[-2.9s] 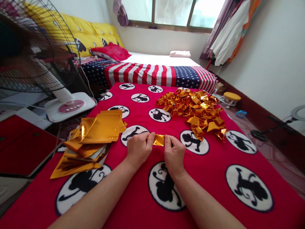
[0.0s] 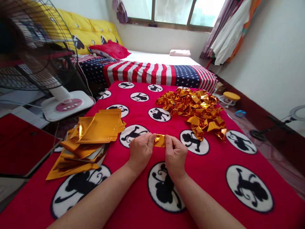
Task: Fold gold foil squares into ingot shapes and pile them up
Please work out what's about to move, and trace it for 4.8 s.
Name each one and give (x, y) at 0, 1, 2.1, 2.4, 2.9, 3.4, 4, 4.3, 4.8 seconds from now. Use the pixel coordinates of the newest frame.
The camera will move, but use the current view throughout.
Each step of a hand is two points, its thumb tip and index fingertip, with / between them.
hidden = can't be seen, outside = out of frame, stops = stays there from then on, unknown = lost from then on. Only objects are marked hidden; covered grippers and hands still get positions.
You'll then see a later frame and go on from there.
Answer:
left hand: (155, 135)/(153, 145) (151, 132)/(147, 141) (151, 131)/(151, 141) (152, 132)/(151, 143) (152, 132)/(151, 141) (152, 131)/(153, 138) (161, 143)/(161, 135) (158, 139)/(157, 132) (152, 133)/(150, 143)
right hand: (168, 137)/(163, 142) (167, 134)/(165, 134) (164, 137)/(162, 141) (165, 137)/(162, 141) (166, 137)/(163, 140) (165, 137)/(162, 141) (166, 137)/(164, 143) (167, 136)/(165, 141) (164, 138)/(161, 142)

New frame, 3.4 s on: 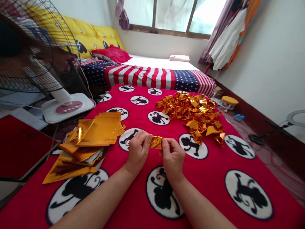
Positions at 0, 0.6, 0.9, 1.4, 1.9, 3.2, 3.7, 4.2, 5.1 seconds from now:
left hand: (151, 135)/(152, 142) (160, 147)/(160, 139) (157, 143)/(156, 136) (151, 136)/(149, 147) (151, 136)/(149, 147) (151, 137)/(149, 148) (149, 135)/(149, 147) (149, 134)/(149, 146) (153, 138)/(153, 148)

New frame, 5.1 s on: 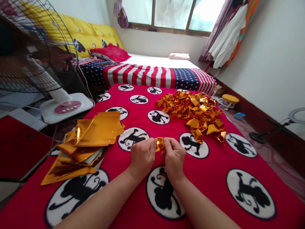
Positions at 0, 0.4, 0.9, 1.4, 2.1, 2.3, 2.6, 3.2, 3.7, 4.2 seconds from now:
folded gold foil ingot: (160, 144) (158, 143) (158, 141) (157, 142) (157, 140) (158, 136) (158, 135) (166, 133) (169, 131) (160, 134)
left hand: (153, 137)/(153, 147) (153, 137)/(152, 147) (151, 134)/(147, 146) (150, 133)/(149, 145) (150, 134)/(149, 146) (150, 134)/(149, 142) (150, 134)/(150, 137) (155, 139)/(154, 135) (156, 139)/(157, 137) (155, 138)/(155, 135)
right hand: (165, 140)/(162, 145) (165, 140)/(160, 145) (166, 140)/(163, 145) (165, 140)/(162, 145) (167, 138)/(162, 142) (169, 136)/(164, 136) (168, 135)/(167, 135) (171, 135)/(171, 134) (171, 138)/(171, 135) (161, 139)/(160, 138)

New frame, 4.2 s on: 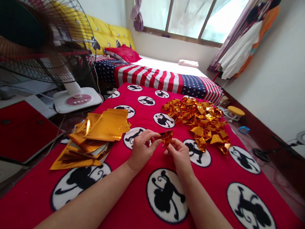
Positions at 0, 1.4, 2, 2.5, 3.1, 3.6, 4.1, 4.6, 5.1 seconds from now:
folded gold foil ingot: (166, 137) (160, 136) (166, 139) (166, 138) (168, 140) (165, 139) (163, 133) (166, 137) (163, 141)
left hand: (161, 140)/(161, 138) (156, 138)/(157, 139) (157, 143)/(160, 143) (156, 141)/(159, 142) (161, 142)/(162, 140) (160, 142)/(161, 144) (158, 136)/(155, 136) (154, 135)/(152, 141) (156, 136)/(153, 143)
right hand: (166, 142)/(165, 141) (166, 142)/(165, 143) (170, 141)/(169, 142) (171, 140)/(169, 143) (172, 140)/(170, 144) (172, 141)/(171, 143) (173, 141)/(173, 138) (176, 141)/(175, 140) (171, 142)/(171, 140)

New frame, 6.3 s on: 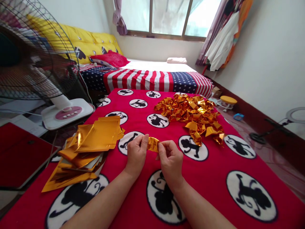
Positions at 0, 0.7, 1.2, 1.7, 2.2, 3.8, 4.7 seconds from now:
folded gold foil ingot: (153, 144) (159, 135) (177, 94) hidden hidden hidden hidden
white-backed gold foil sheet: (99, 134) (99, 134) (99, 134) (99, 134) (99, 134) (146, 137) (150, 122)
left hand: (148, 136)/(148, 146) (143, 134)/(144, 147) (144, 133)/(146, 147) (147, 133)/(147, 146) (144, 132)/(145, 135) unknown
right hand: (160, 144)/(160, 148) (167, 136)/(165, 137) (177, 94)/(176, 94) (168, 126)/(165, 122) (155, 146)/(151, 146) (154, 149)/(160, 130) (156, 145)/(157, 128)

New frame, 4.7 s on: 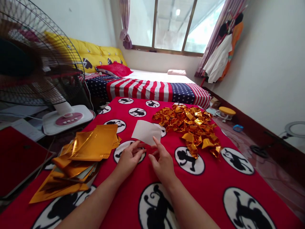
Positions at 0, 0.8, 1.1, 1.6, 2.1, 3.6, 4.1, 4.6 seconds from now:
white-backed gold foil sheet: (147, 132) (146, 134) (146, 134) (150, 130) (138, 149) (149, 148) (150, 151) (150, 151)
left hand: (145, 151)/(146, 143) (143, 150)/(148, 148) (143, 150)/(148, 149) (143, 146)/(140, 139) (141, 148)/(141, 144) (146, 151)/(138, 134) (144, 146)/(144, 150) (144, 146)/(144, 150)
right hand: (152, 156)/(153, 138) (151, 155)/(149, 144) (146, 157)/(147, 146) (161, 149)/(157, 143) (160, 151)/(159, 145) (158, 147)/(159, 143) (159, 147)/(157, 151) (159, 147)/(158, 152)

